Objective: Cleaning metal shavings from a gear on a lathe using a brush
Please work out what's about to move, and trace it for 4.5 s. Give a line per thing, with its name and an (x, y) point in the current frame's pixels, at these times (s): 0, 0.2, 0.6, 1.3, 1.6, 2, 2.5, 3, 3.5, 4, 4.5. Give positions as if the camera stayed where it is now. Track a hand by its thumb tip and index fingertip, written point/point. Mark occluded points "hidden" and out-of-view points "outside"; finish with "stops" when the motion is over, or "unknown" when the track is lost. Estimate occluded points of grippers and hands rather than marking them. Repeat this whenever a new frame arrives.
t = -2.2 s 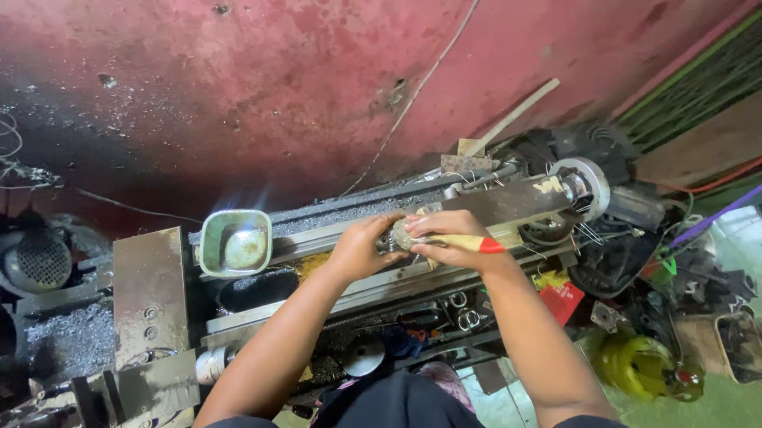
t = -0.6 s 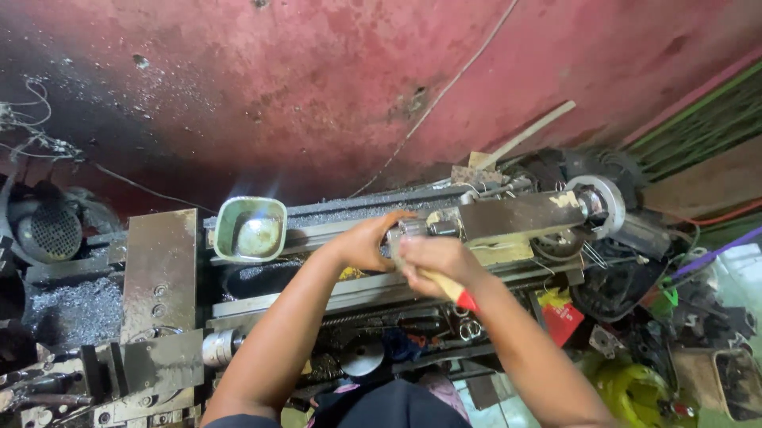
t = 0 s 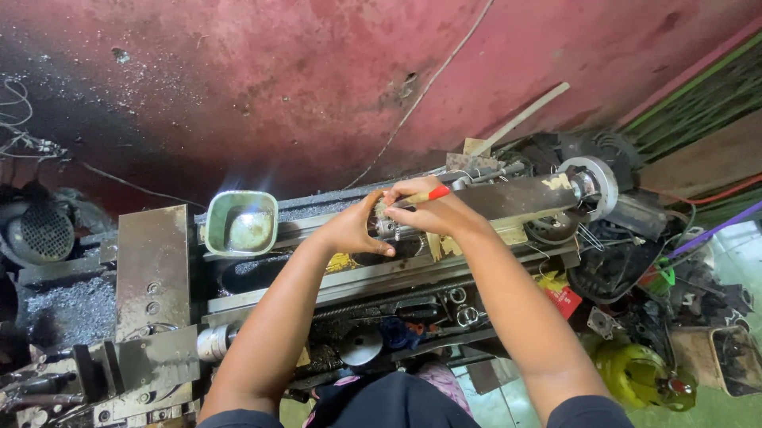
wooden brush with red-tipped handle: (413, 200) (429, 184) (455, 187) (462, 188) (466, 194) (462, 205) (464, 204) (458, 232) (456, 242) (460, 231) (466, 220)
small metal gear: (387, 222) (401, 223) stops
left hand: (399, 256)/(393, 190) (399, 252)/(397, 185) (404, 254)/(400, 203) (410, 247)/(404, 202) (410, 247)/(406, 204) (410, 248)/(408, 205) (411, 246)/(408, 204) (410, 241)/(408, 204) (415, 243)/(409, 206) (407, 235)/(403, 206) (412, 242)/(408, 204)
right hand: (391, 214)/(389, 208) (407, 199)/(411, 200) (420, 206)/(419, 201) (423, 195)/(423, 188) (425, 192)/(425, 191) (428, 201)/(427, 200) (435, 200)/(434, 202) (420, 235)/(415, 226) (425, 243)/(417, 235) (427, 239)/(423, 232) (428, 226)/(423, 219)

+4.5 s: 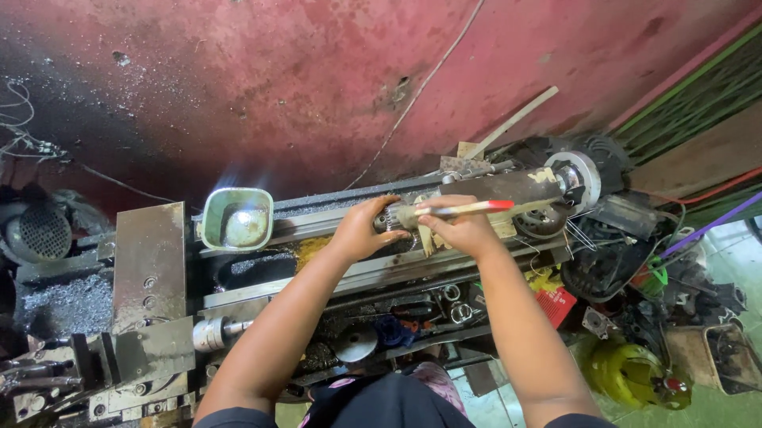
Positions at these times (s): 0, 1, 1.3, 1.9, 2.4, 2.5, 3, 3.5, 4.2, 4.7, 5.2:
wooden brush with red-tipped handle: (455, 210) (450, 219) (447, 216) (447, 213) (448, 206) (453, 202) (449, 199) (443, 193) (447, 190) (439, 201) (439, 210)
right hand: (418, 217)/(413, 210) (416, 223)/(416, 218) (412, 218)/(414, 212) (411, 211)/(414, 207) (418, 206)/(417, 199) (424, 201)/(423, 196) (413, 198)/(416, 193) (412, 192)/(411, 187) (410, 196)/(411, 187) (409, 200)/(404, 196) (407, 210)/(403, 205)

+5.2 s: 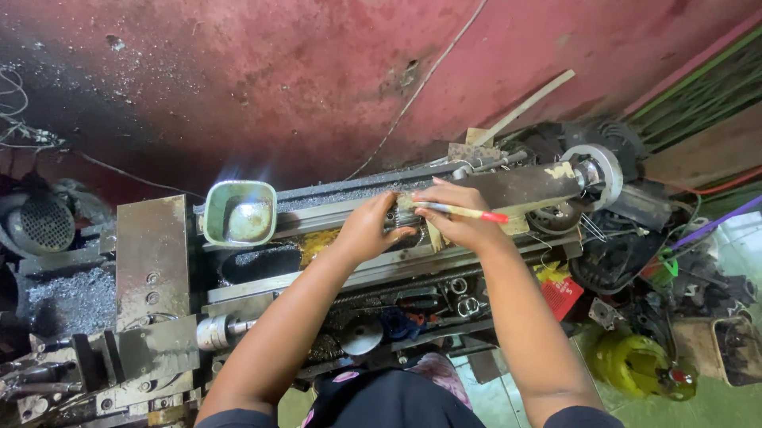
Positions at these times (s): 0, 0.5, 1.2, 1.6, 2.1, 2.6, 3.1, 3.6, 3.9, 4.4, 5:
wooden brush with red-tipped handle: (451, 209) (463, 205) (446, 192) (459, 194) (452, 208) (461, 203) (471, 205) (451, 236) (450, 197) (457, 203) (451, 223)
right hand: (417, 209)/(413, 204) (425, 205)/(420, 200) (412, 192)/(408, 190) (424, 197)/(424, 191) (415, 211)/(412, 210) (421, 202)/(419, 201) (435, 201)/(433, 202) (415, 223)/(413, 224) (417, 193)/(418, 186) (420, 204)/(420, 200) (414, 218)/(410, 214)

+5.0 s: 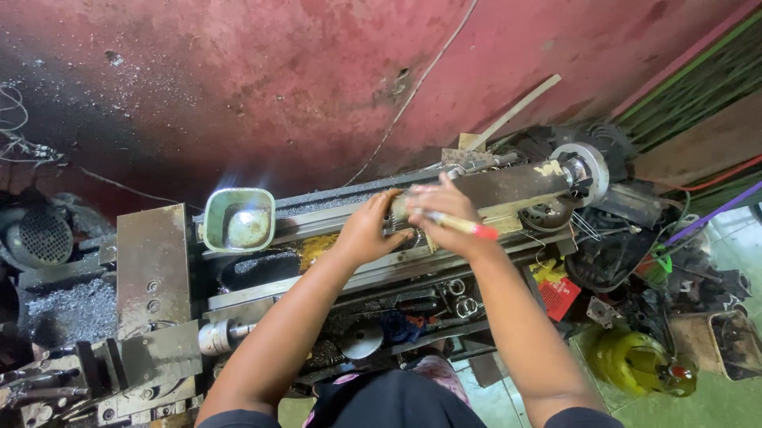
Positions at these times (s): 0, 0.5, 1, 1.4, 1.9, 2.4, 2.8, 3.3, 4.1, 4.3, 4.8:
wooden brush with red-tipped handle: (445, 220) (437, 205) (445, 190) (435, 190) (442, 188) (444, 192) (446, 186) (447, 218) (446, 219) (456, 208) (434, 232)
left hand: (406, 235)/(401, 191) (409, 228)/(393, 206) (410, 232)/(395, 183) (407, 217)/(394, 197) (409, 223)/(395, 198) (407, 218)/(392, 199) (412, 226)/(396, 198) (409, 223)/(397, 198) (406, 233)/(398, 196) stops
right hand: (409, 217)/(406, 213) (409, 204)/(402, 199) (411, 196)/(411, 190) (411, 192)/(408, 185) (411, 196)/(410, 189) (410, 198)/(409, 193) (420, 189)/(418, 183) (408, 226)/(409, 224) (415, 215)/(415, 211) (424, 207)/(424, 203) (400, 229)/(402, 224)

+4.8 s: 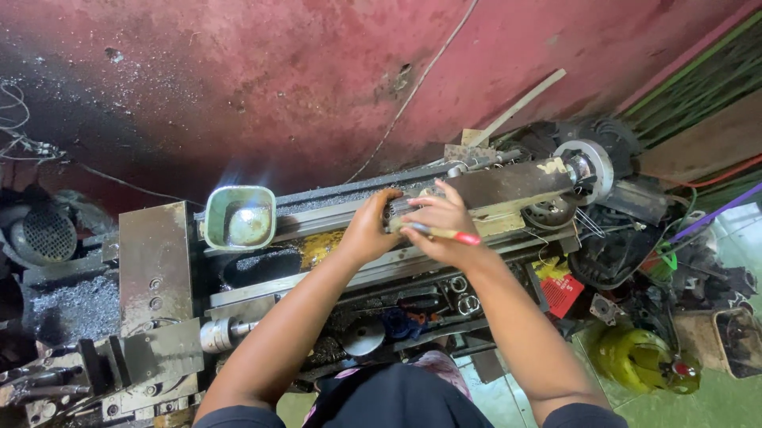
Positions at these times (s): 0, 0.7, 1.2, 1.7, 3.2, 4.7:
wooden brush with red-tipped handle: (435, 232) (448, 233) (465, 202) (437, 223) (445, 194) (451, 182)
left hand: (406, 234)/(401, 194) (406, 229)/(410, 192) (416, 229)/(404, 188) (410, 221)/(395, 196) (410, 224)/(392, 198) (409, 217)/(393, 178)
right hand: (401, 229)/(403, 224) (409, 232)/(407, 221) (425, 205)/(426, 197) (405, 226)/(403, 216) (413, 200)/(415, 195) (421, 186)/(421, 182)

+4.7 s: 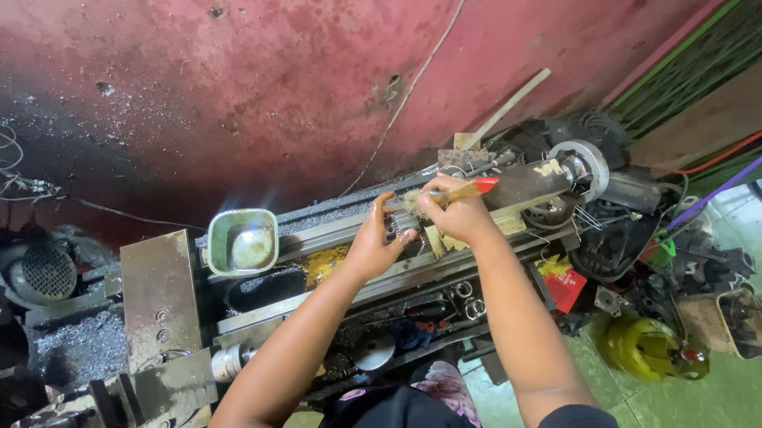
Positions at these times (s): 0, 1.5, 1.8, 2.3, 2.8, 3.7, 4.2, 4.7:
wooden brush with red-tipped handle: (451, 194) (451, 195) (442, 201) (460, 200) (451, 203) (442, 216) (454, 203) (453, 205)
left hand: (413, 232)/(393, 194) (414, 243)/(399, 211) stops
right hand: (421, 200)/(422, 196) (421, 204)/(424, 200) (415, 208)/(413, 201) (429, 205)/(428, 202) (417, 211)/(417, 204) (412, 225)/(411, 217) (419, 215)/(417, 210) (414, 213)/(413, 206)

